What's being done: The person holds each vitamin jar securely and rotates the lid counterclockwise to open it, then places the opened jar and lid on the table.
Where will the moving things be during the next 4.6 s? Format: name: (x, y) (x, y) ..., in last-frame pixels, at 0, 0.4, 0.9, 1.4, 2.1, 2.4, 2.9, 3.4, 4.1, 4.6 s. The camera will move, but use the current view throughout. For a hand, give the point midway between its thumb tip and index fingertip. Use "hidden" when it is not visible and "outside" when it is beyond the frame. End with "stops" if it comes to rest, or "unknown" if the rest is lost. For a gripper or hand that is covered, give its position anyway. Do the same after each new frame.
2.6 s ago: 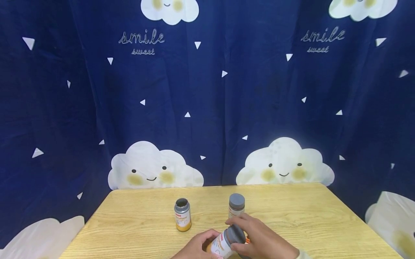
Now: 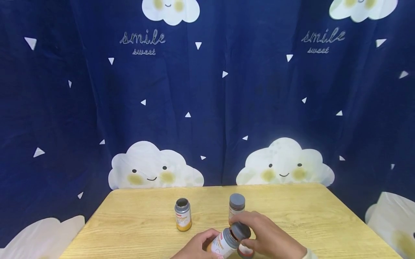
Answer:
vitamin jar with white and yellow label: (224, 244) (216, 224) (218, 214) (214, 212) stops
gray lid with orange inside: (240, 231) (249, 224) (232, 244) (218, 249) (214, 252) (213, 250) (213, 251) stops
left hand: (224, 243) (219, 227) (221, 217) (218, 214) (219, 214) (219, 214) (218, 214) (216, 214) (215, 199) (233, 191)
right hand: (238, 234) (244, 224) (229, 245) (216, 248) (213, 255) (214, 253) (212, 253) (211, 253) (217, 243) (234, 221)

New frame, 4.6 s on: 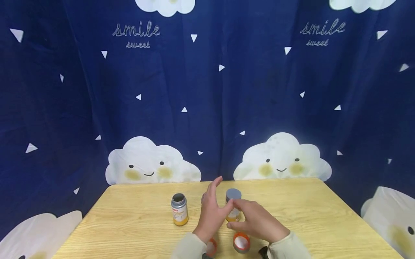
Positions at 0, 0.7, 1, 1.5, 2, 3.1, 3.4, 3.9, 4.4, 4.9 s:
vitamin jar with gray lid: (233, 204) (233, 203) (233, 203) (238, 210) (227, 225) (202, 232) (201, 232) (201, 233) stops
left hand: (229, 187) (236, 201) (237, 204) (243, 210) (235, 226) (209, 234) (207, 233) (206, 236) stops
right hand: (229, 217) (240, 208) (239, 209) (241, 203) (230, 220) (209, 230) (206, 229) (205, 231) (205, 232) (208, 226)

